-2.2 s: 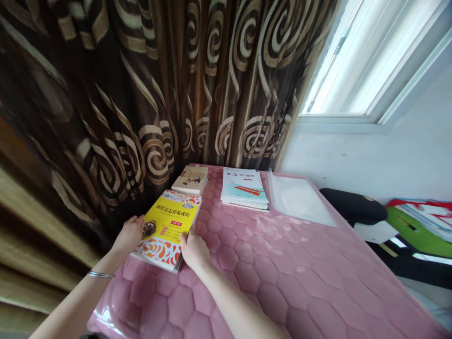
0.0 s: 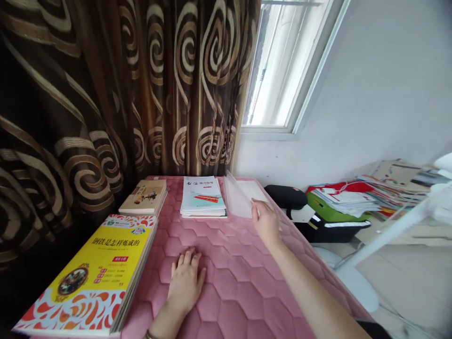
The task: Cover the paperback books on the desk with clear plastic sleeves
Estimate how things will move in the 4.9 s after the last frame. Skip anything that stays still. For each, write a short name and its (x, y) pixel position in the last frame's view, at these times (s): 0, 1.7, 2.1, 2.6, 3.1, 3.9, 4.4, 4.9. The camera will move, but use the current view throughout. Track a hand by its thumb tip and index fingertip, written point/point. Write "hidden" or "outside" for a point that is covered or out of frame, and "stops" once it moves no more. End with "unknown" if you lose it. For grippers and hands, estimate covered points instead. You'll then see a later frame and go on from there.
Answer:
clear plastic book sleeve: (245, 196) (216, 274) (214, 282) (232, 291) (232, 284) (233, 282) (220, 276) (220, 276)
left hand: (200, 266)/(201, 254) (187, 265)/(189, 263) (172, 263)/(175, 256) (158, 266)/(158, 251) (171, 273)/(174, 255) (226, 299)/(225, 270) (221, 294)/(221, 267) (222, 296)/(220, 267)
right hand: (254, 208)/(248, 205) (222, 276)/(215, 273) (245, 262)/(246, 251) (285, 263)/(291, 273) (284, 267)/(287, 263) (244, 269)/(244, 248) (229, 232)/(231, 233) (211, 210)/(205, 205)

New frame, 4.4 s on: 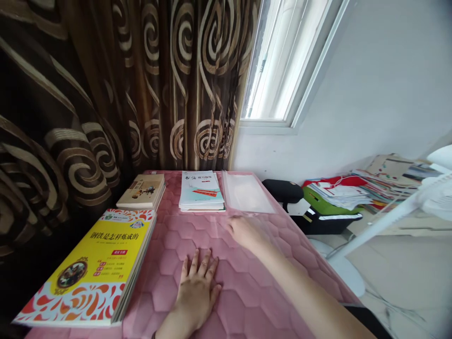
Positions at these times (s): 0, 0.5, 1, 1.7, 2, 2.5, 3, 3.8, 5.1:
white and teal calligraphy workbook: (201, 188) (201, 188) (200, 191) (199, 197) (198, 199) (257, 252) (257, 257) (257, 264) (259, 265)
right hand: (227, 224)/(229, 226) (209, 204)/(203, 199) unknown

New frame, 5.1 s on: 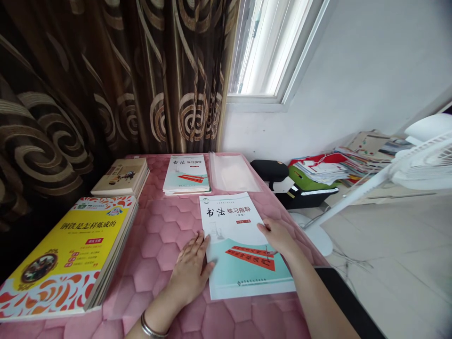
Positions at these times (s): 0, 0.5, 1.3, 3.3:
left hand: (213, 262)/(208, 238) (211, 264)/(210, 238) (215, 275)/(213, 243) (213, 281)/(212, 242)
right hand: (260, 225)/(260, 230) (262, 225)/(265, 234) (265, 228)/(274, 235) unknown

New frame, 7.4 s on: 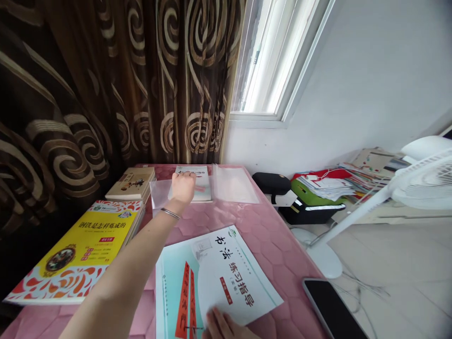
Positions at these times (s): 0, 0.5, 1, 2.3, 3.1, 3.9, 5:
clear plastic book sleeve: (201, 209) (206, 209) (208, 221) hidden (202, 221) stops
left hand: (189, 182)/(194, 179) (199, 185)/(201, 176) (187, 220)/(191, 216) unknown

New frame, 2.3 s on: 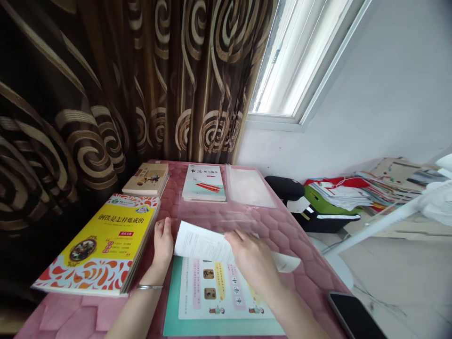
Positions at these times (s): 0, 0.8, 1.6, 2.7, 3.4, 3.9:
right hand: (241, 243)/(229, 246) outside/(226, 326) (243, 288)/(242, 302) outside/(243, 329) outside/(243, 324) (244, 335)/(241, 322)

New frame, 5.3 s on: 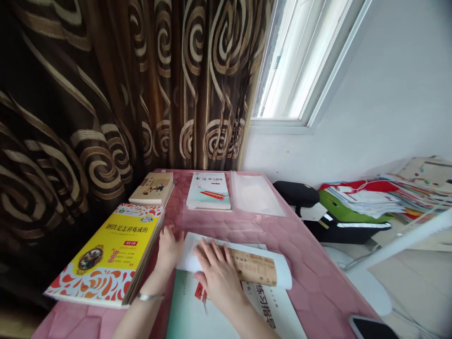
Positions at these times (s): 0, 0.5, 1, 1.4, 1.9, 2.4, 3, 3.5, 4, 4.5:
clear plastic book sleeve: (225, 235) (234, 230) (233, 229) (225, 227) (220, 228) (217, 226) (219, 227) (214, 226) (217, 225) (217, 224)
left hand: (182, 231)/(179, 228) (198, 210)/(196, 213) (203, 216)/(200, 214) (183, 226)/(185, 225) (182, 228)/(184, 224) (187, 246)/(183, 225) (196, 244)/(189, 226) (193, 240)/(186, 223) (192, 237)/(183, 221) (191, 237)/(184, 220)
right hand: (197, 271)/(193, 249) (200, 266)/(196, 245) (196, 272)/(195, 249) (201, 271)/(193, 251) (200, 272)/(192, 255) (197, 275)/(191, 257) (199, 273)/(191, 255) (214, 258)/(208, 246) unknown

